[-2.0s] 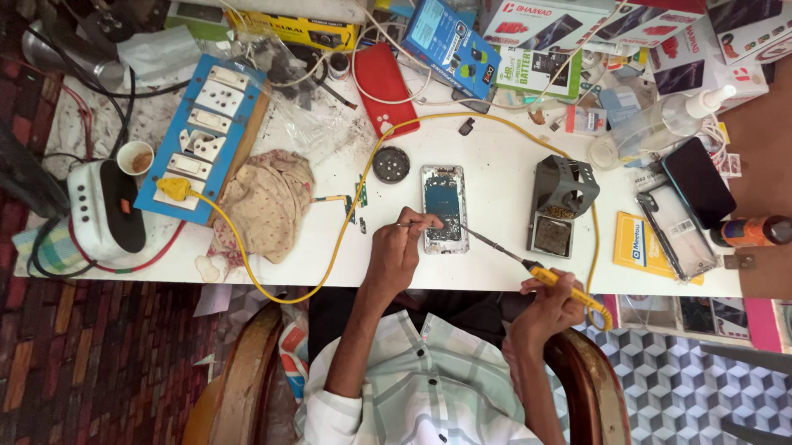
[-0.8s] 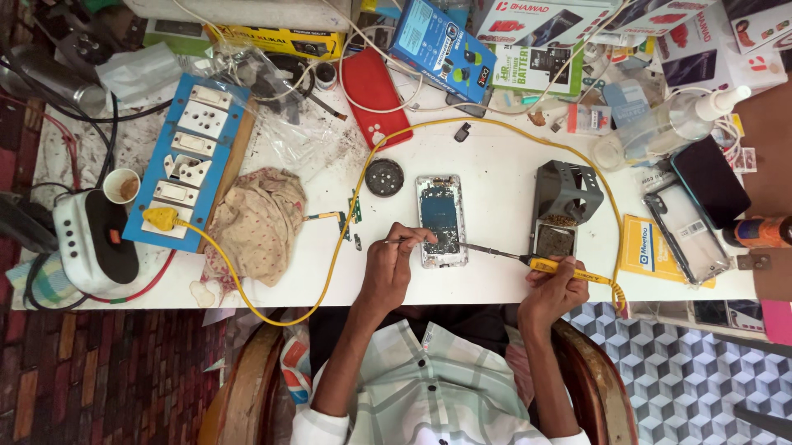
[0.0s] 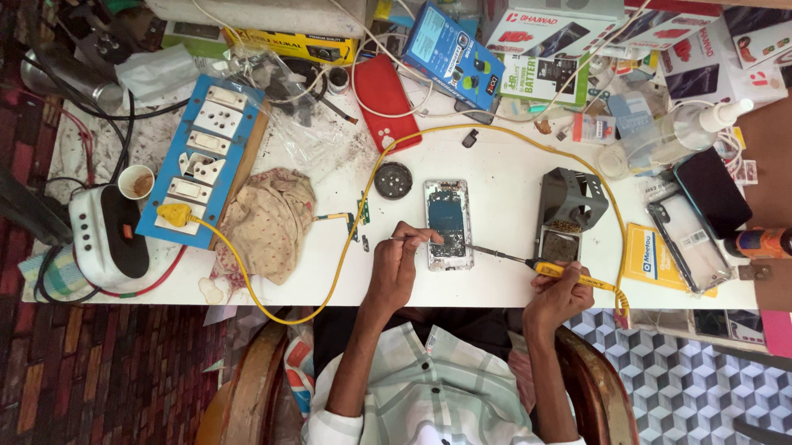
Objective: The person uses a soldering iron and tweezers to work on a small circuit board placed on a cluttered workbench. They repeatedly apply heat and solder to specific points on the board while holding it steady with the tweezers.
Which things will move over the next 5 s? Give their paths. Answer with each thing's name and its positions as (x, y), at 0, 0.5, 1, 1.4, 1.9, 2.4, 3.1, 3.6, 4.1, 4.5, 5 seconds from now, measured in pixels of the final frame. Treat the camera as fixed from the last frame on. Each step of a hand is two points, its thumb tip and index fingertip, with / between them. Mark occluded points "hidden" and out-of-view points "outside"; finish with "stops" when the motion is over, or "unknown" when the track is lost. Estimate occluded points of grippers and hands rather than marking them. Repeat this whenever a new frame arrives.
metal tweezers: (412, 240) (410, 242) (399, 235) (423, 234) (426, 232) (435, 232) (423, 203) (427, 190) (449, 199) (431, 221) (428, 223)
left hand: (416, 233)/(422, 241) (416, 235)/(424, 245) (381, 220)/(400, 227) (404, 227)/(419, 227) (427, 225)/(434, 231) (436, 232)/(446, 238) (411, 199)/(429, 196) (422, 182)/(436, 191) (439, 181)/(453, 189) (424, 211)/(434, 207) (432, 218)/(442, 225)
right hand: (578, 262)/(554, 268) (572, 258)/(550, 265) (572, 256)/(550, 263) (578, 261)/(555, 266) (585, 262)/(561, 265) (587, 269)/(565, 269) (590, 274)/(568, 276) (592, 275)/(568, 277) (591, 274)/(568, 277) (584, 267)/(562, 269) (582, 265)/(557, 268)

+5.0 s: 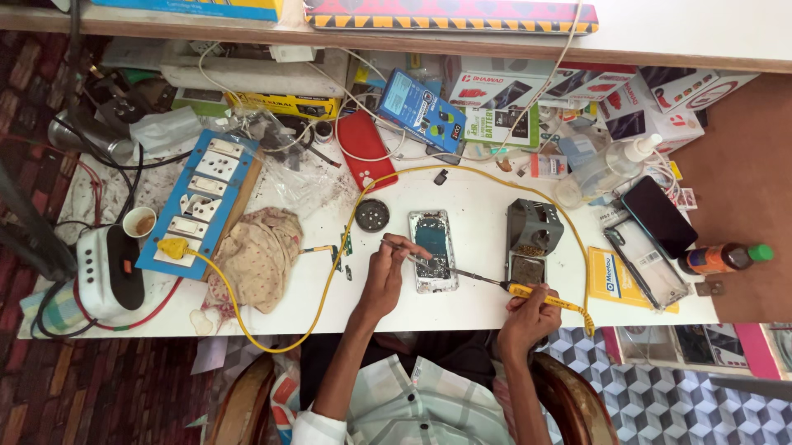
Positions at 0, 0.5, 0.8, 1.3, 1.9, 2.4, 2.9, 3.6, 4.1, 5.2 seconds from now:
metal tweezers: (402, 248) (404, 253) (403, 253) (397, 252) (401, 254) (403, 261) (400, 261) stops
left hand: (405, 244)/(415, 251) (407, 253)/(417, 256) (406, 250)/(410, 255) (395, 254)/(402, 252) (400, 258)/(406, 257) (404, 261)/(403, 259) (400, 260)/(409, 261) stops

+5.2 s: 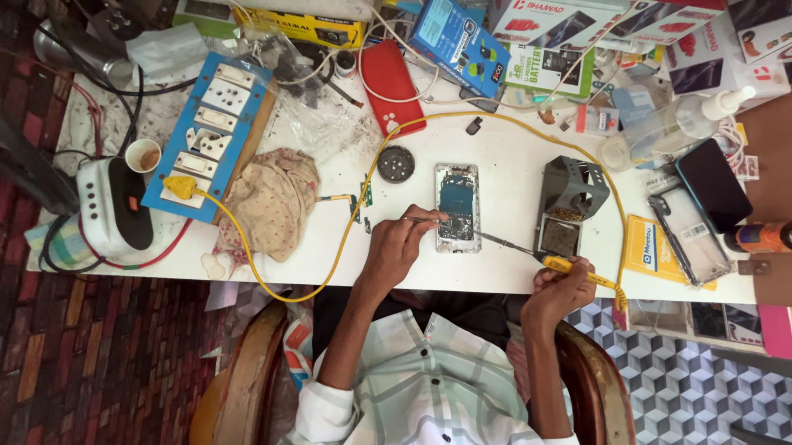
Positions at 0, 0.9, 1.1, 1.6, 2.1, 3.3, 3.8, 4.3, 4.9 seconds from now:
yellow soldering iron: (556, 263) (551, 264) (553, 265) (548, 261) (549, 260) (523, 289) (521, 295) (532, 275) (532, 262)
left hand: (426, 222)/(433, 214) (427, 224)/(436, 220) (425, 226)/(435, 219) (424, 224)/(432, 218) (424, 223)/(434, 217) (426, 225)/(431, 219) (426, 222)/(431, 218) (414, 243)/(427, 232) (386, 320)/(393, 307)
right hand: (583, 262)/(567, 264) (582, 264)/(566, 267) (585, 264)/(568, 267) (579, 259)/(567, 260) (581, 257)/(566, 260) (537, 292)/(522, 300) (538, 303)/(539, 308) (552, 276)/(556, 288) (550, 259)/(549, 271)

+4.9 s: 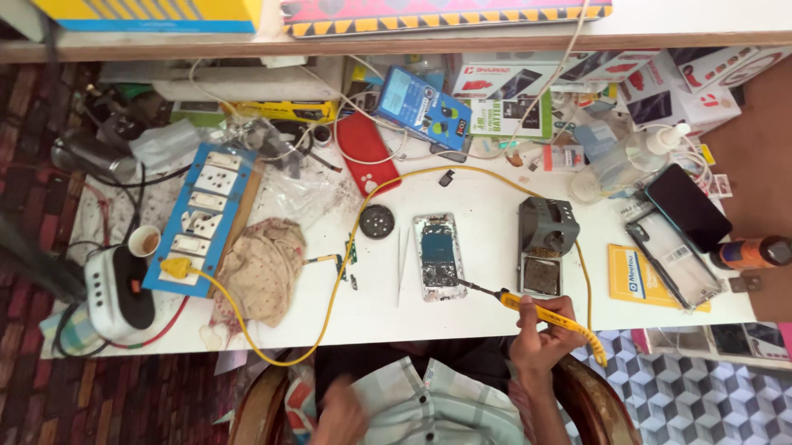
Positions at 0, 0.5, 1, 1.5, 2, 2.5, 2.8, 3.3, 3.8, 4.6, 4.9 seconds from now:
yellow soldering iron: (512, 302) (512, 299) (511, 297) (514, 294) (539, 283) (535, 291) (533, 292) (536, 292) stops
metal tweezers: (403, 265) (403, 265) (403, 265) (403, 265) (403, 265) (398, 259) (385, 269) (417, 261) stops
left hand: (378, 375)/(384, 360) (378, 380)/(381, 362) (378, 377)/(379, 356) (369, 395)/(366, 369) (383, 308)/(369, 296) (388, 285)/(384, 279) (379, 273)/(379, 273) (417, 246)/(420, 246) (429, 258)/(433, 256) (422, 262)/(424, 266) (411, 257)/(423, 259)
right hand: (529, 297)/(530, 310) (528, 291)/(532, 305) (528, 290)/(530, 301) (531, 292)/(534, 293) (568, 285)/(570, 278) (568, 286)/(562, 286) (564, 286)/(560, 286) (570, 286)/(566, 286) (566, 282)/(562, 282) (586, 293)/(562, 291) (583, 291)/(558, 292)

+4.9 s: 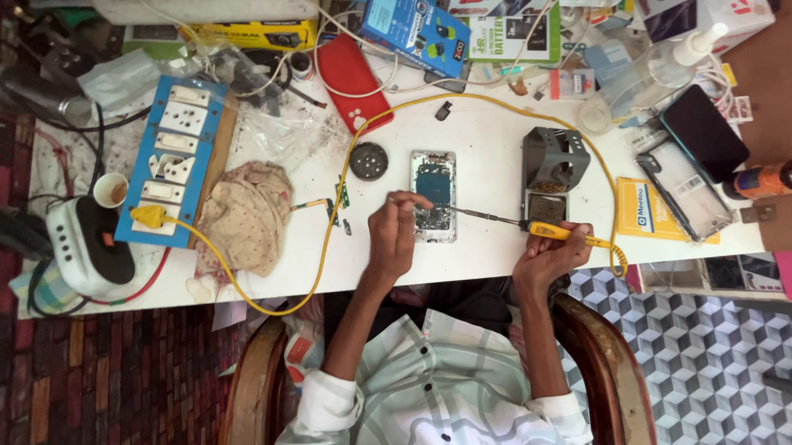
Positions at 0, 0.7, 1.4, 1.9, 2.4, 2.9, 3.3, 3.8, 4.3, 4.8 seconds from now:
yellow soldering iron: (542, 230) (534, 225) (526, 219) (534, 215) (532, 210) (533, 218) stops
metal tweezers: (412, 208) (399, 201) (400, 180) (406, 182) (402, 193) (411, 147) (421, 147) (410, 138) (410, 147) (412, 208)
left hand: (408, 200)/(420, 203) (375, 197)/(393, 198) (390, 177)/(407, 179) (385, 174)/(407, 181) (364, 177)/(385, 177) (434, 162)/(411, 141) (427, 169)/(415, 164) (420, 156)/(402, 145) (430, 163)/(407, 158) (421, 209)/(412, 211)
right hand: (589, 228)/(562, 231) (575, 219)/(555, 227) (565, 217)/(546, 221) (577, 216)/(555, 217) (575, 209)/(551, 212) (580, 223)/(558, 220) (579, 219)/(559, 220) stops

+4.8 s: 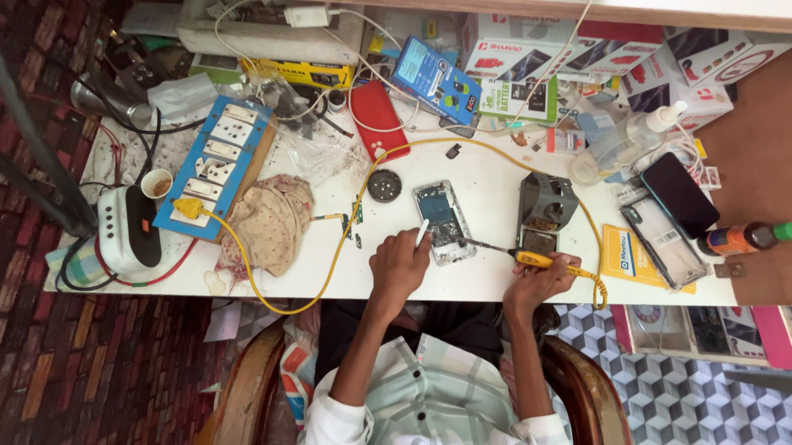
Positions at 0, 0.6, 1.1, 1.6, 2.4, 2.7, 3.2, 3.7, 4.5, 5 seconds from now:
metal tweezers: (420, 236) (411, 212) (404, 208) (435, 196) (428, 213) (400, 246) (401, 240) (408, 220) (411, 220) (402, 220)
left hand: (429, 237)/(420, 239) (426, 229)/(409, 214) (397, 192)/(413, 181) (432, 182)/(447, 192) (406, 180)/(426, 186) (388, 205)/(408, 217) (425, 256)/(400, 234) (409, 213)/(418, 209) (407, 212)/(415, 210) (401, 216)/(411, 217)

